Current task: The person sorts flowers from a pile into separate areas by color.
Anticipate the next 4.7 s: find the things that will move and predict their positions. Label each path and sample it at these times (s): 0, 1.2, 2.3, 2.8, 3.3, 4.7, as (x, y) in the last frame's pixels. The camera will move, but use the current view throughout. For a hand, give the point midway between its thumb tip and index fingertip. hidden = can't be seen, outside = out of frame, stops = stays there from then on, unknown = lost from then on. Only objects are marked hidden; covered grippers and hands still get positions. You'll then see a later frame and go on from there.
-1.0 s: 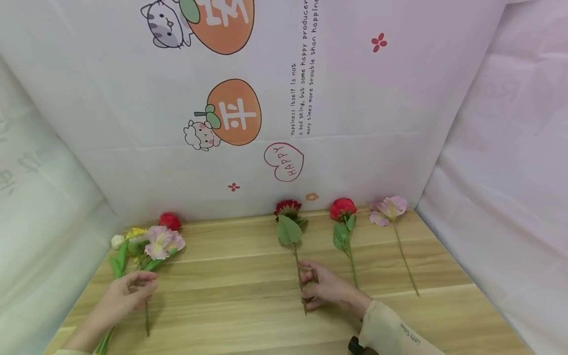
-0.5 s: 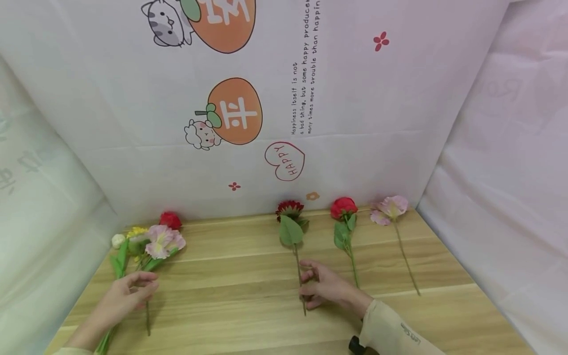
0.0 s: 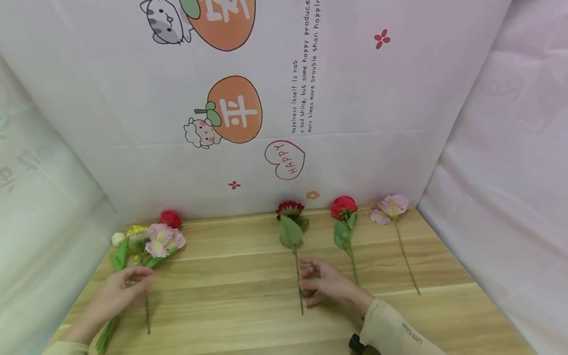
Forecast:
white tulip: (120, 261) (120, 261) hidden hidden (109, 248) (220, 219)
left hand: (158, 274) (124, 283) unknown
right hand: (305, 271) (306, 271) (302, 274) (298, 281) (296, 286) (255, 292)

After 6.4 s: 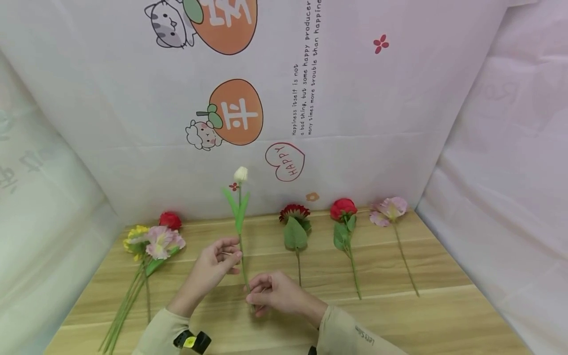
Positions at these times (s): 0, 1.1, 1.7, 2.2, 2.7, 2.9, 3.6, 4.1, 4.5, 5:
white tulip: (240, 226) (245, 246) (247, 247) (243, 251) (237, 254) stops
left hand: (247, 248) (220, 265) (208, 272) (189, 272) (177, 274) (173, 276) (167, 277) (155, 276) (144, 274) (136, 290)
right hand: (251, 296) (255, 307) (256, 304) (256, 302) (254, 298) (254, 298) (256, 299) (263, 295) (273, 287) (278, 289)

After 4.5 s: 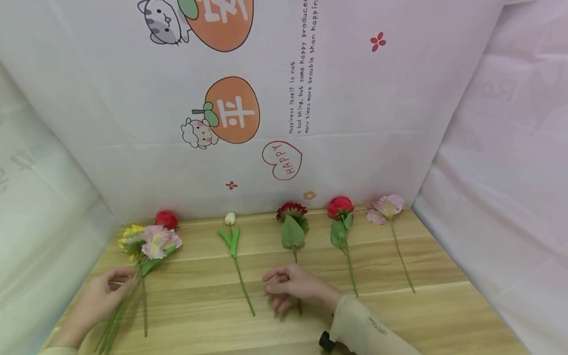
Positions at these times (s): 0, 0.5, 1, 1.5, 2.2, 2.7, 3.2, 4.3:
red rose: (166, 219) (166, 219) (166, 219) (165, 220) (160, 216) (149, 201) (166, 173) (224, 153)
left hand: (140, 274) (132, 290) (132, 295) (132, 296) (131, 289) (129, 275) (154, 260) (242, 246)

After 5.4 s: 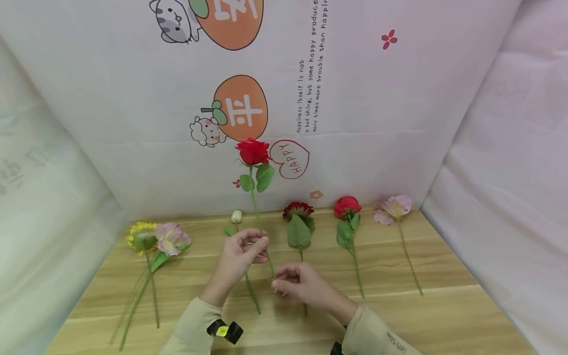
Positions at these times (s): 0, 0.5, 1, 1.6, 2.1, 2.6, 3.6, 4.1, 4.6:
red rose: (253, 154) (254, 159) (253, 172) (306, 171) (332, 178) (332, 191) (329, 202) (320, 207) (328, 206)
left hand: (272, 237) (276, 236) (262, 246) (232, 265) (218, 270) (208, 272) (197, 276) stops
right hand: (277, 283) (279, 275) (314, 270) (356, 263) (372, 266) (374, 270) (369, 271) stops

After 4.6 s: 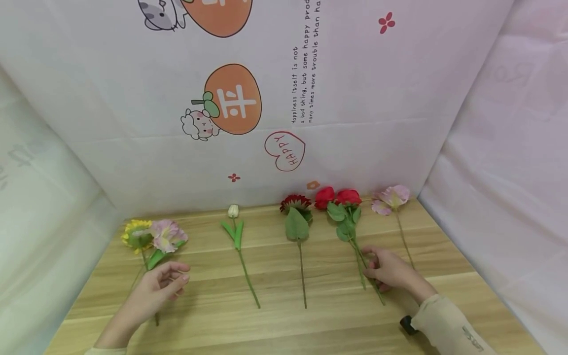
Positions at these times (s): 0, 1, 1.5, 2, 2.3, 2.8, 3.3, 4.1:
left hand: (195, 273) (185, 270) (164, 266) (151, 272) (148, 281) (146, 289) stops
right hand: (368, 262) (365, 255) (361, 252) (357, 254) (357, 256) (358, 258) (357, 260) (353, 260)

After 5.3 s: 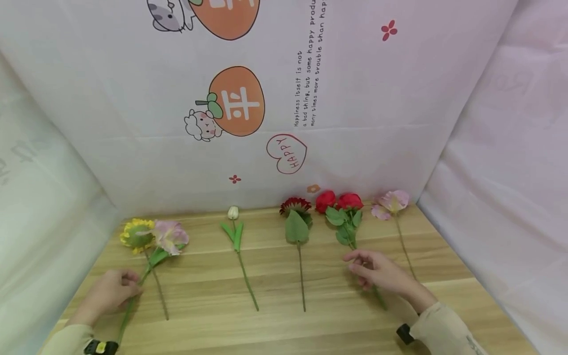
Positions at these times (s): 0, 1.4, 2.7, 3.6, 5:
pink iris flower: (169, 237) (264, 176) (279, 182) (357, 175) (403, 204)
left hand: (147, 285) (269, 236) (285, 233) (221, 260) (189, 277)
right hand: (353, 264) (286, 273) (300, 266) (380, 250) (417, 258)

